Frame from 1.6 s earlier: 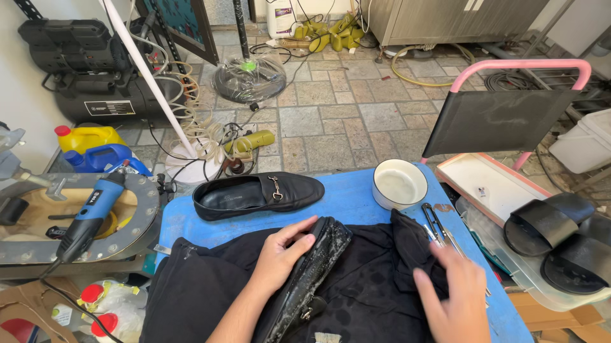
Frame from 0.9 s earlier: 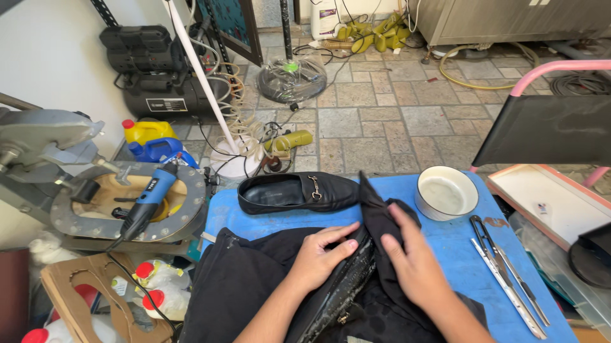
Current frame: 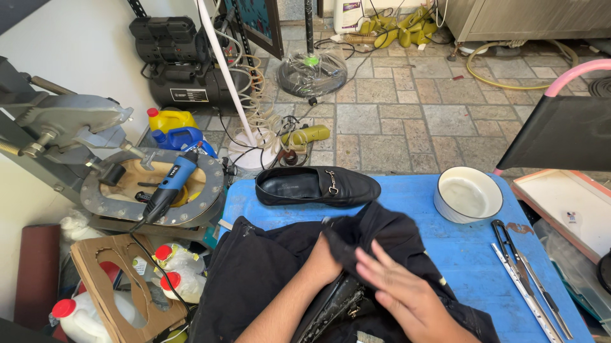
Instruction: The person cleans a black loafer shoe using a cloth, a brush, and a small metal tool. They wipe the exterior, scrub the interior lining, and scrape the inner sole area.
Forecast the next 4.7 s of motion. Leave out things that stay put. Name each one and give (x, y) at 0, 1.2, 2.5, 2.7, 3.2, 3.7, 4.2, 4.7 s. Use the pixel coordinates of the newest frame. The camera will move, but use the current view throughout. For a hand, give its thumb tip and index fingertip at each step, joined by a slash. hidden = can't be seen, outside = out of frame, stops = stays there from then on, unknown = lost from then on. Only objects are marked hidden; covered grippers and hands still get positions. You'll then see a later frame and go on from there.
black loafer with metal buckle: (336, 303) (340, 294) (342, 283) (337, 279) (341, 280) (330, 293) (348, 278) (353, 261)
large black cloth: (329, 281) (347, 276) (344, 285) (343, 285) (340, 285) (340, 288) (333, 283) (342, 284)
left hand: (360, 243)/(361, 224) (361, 239)/(364, 228) (359, 226)/(367, 211) (355, 227)/(365, 212) (358, 228)/(366, 212) (350, 223)/(350, 202) (358, 228)/(355, 204) (356, 224)/(352, 204)
right hand: (381, 297)/(363, 268) (379, 273)/(373, 242) (372, 276)/(380, 244) (394, 262)/(393, 230) (416, 241)/(409, 219) (370, 296)/(355, 269) (464, 237)/(441, 227) outside

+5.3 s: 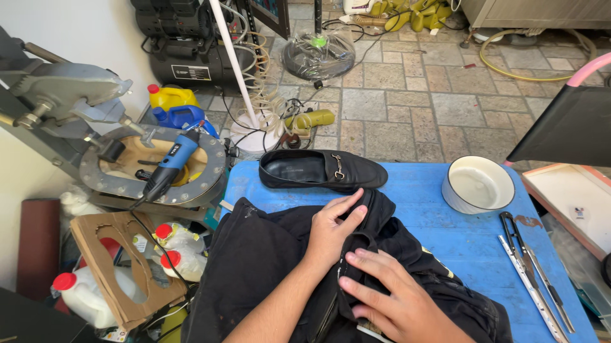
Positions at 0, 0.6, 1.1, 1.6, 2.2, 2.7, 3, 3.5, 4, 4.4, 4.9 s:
black loafer with metal buckle: (334, 281) (352, 265) (349, 258) (358, 237) (298, 261) (298, 290) (306, 288) (309, 288) (306, 289) (315, 255) (327, 261)
large black cloth: (344, 272) (357, 273) (351, 274) (340, 280) (350, 276) (350, 274) (348, 274) (359, 272) (352, 271) (361, 279) (357, 285)
left hand: (364, 209)/(361, 191) (363, 205)/(361, 188) (359, 200)/(358, 184) (327, 190)/(336, 170) (210, 250)/(229, 219) (267, 292)/(251, 268) (321, 281)/(292, 241) (321, 274)/(323, 240) (312, 266)/(318, 236) (328, 269)/(318, 211) (352, 265)/(360, 225)
right hand: (360, 313)/(345, 284) (392, 252)/(389, 236) (344, 340)/(327, 333) (409, 262)/(416, 257) (435, 244)/(437, 223) (356, 318)/(342, 285) (377, 310)/(347, 292) (403, 266)/(393, 245) (401, 289)/(377, 275) (412, 281)/(409, 255) (392, 283)/(381, 260)

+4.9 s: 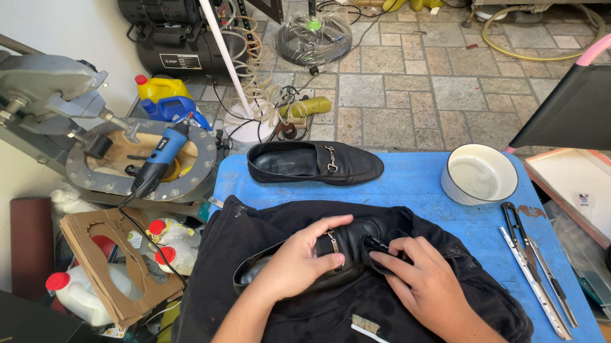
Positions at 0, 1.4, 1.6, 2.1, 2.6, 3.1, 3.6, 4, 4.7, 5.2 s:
black loafer with metal buckle: (320, 257) (324, 256) (325, 256) (326, 257) (327, 257) (324, 259) (329, 262) (334, 264) (332, 262) (324, 286)
large black cloth: (351, 281) (349, 280) (349, 281) (345, 280) (349, 285) (346, 286) (355, 293) (359, 293) (363, 291) (361, 284)
left hand: (345, 261)/(354, 219) (332, 236)/(339, 214) (330, 232)/(341, 213) (321, 225)/(341, 212) (321, 229)/(341, 214) (318, 229)/(341, 210) (319, 226)/(343, 210) (327, 236)/(347, 216) (330, 240)/(340, 211) (377, 328)/(341, 249)
right hand: (388, 278)/(376, 255) (373, 298)/(353, 276) (365, 287)/(351, 262) (362, 305)/(345, 283) (374, 295)/(361, 274) (392, 292)/(363, 279) (404, 255)/(392, 229) (403, 242)/(399, 219) (430, 231)/(427, 218) (400, 262)/(389, 239)

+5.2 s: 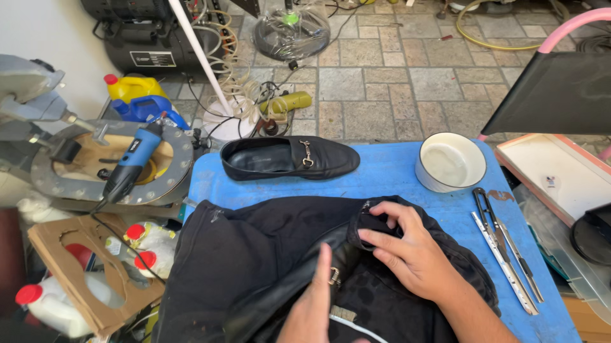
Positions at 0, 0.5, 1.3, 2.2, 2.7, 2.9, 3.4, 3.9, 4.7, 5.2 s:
black loafer with metal buckle: (301, 278) (308, 265) (316, 252) (351, 248) (359, 247) (361, 249) (371, 264) (316, 281) (340, 264) (347, 254)
large black cloth: (339, 274) (338, 277) (340, 272) (329, 270) (324, 268) (325, 268) (337, 272) (337, 255) (342, 270) (342, 270)
white toothbrush: (358, 325) (358, 325) (358, 325) (358, 325) (358, 325) (358, 325) (358, 325) (358, 325) (358, 325) (376, 321)
left hand: (354, 315)/(316, 241) (328, 307)/(304, 227) (295, 232)/(295, 192) (348, 301)/(316, 225) (376, 317)/(333, 238) (394, 316)/(357, 243) (369, 234)/(391, 211) (281, 270)/(281, 222) (329, 312)/(321, 228) (333, 288)/(331, 220)
right hand: (376, 250)/(365, 228) (398, 219)/(403, 209) (430, 216)/(421, 215) (386, 324)/(396, 312) (439, 254)/(445, 249) (484, 229)/(493, 229) (442, 256)/(450, 235) (450, 254)/(464, 226) (442, 320)/(440, 308) (437, 337)/outside

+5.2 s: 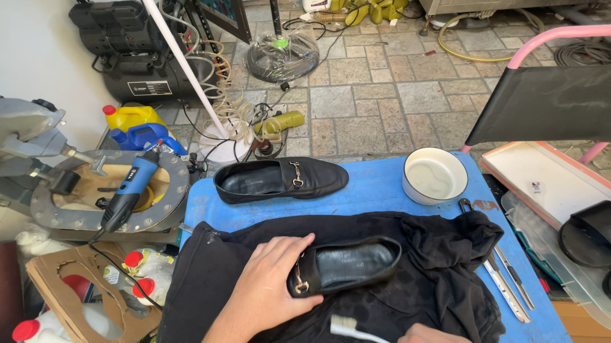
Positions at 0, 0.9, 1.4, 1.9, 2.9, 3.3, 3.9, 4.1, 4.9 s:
white toothbrush: (363, 333) (480, 173) (468, 175) (438, 201) (345, 246) (342, 248) (348, 257) (330, 255) (329, 254)
right hand: outside (502, 165)/(495, 163) (501, 171)/(494, 173) (499, 194)/(483, 197) (373, 251)/(367, 247) (368, 253)/(361, 248) (377, 248)/(365, 252) (367, 257)/(355, 257) (371, 254)/(361, 254)

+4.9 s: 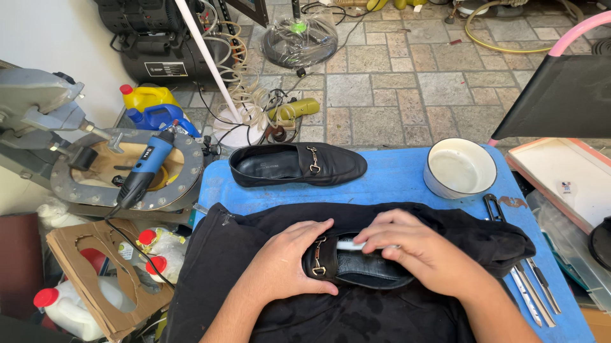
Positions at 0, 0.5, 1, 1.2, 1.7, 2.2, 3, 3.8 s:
white toothbrush: (358, 246) (369, 249) (354, 260) (375, 244) (376, 244) (363, 238) (360, 251) (395, 232)
left hand: (337, 295)/(330, 219) (336, 295)/(326, 204) (336, 295)/(329, 206) (336, 294)/(329, 206) (334, 296)/(329, 209) (334, 295)/(329, 207) (334, 295)/(332, 211) (332, 293)/(330, 213)
right hand: (396, 249)/(384, 249) (394, 252)/(383, 250) (381, 267)/(365, 261) (394, 250)/(380, 249) (402, 240)/(396, 249) (393, 239)/(386, 242) (393, 247)/(390, 254) (449, 211)/(438, 209)

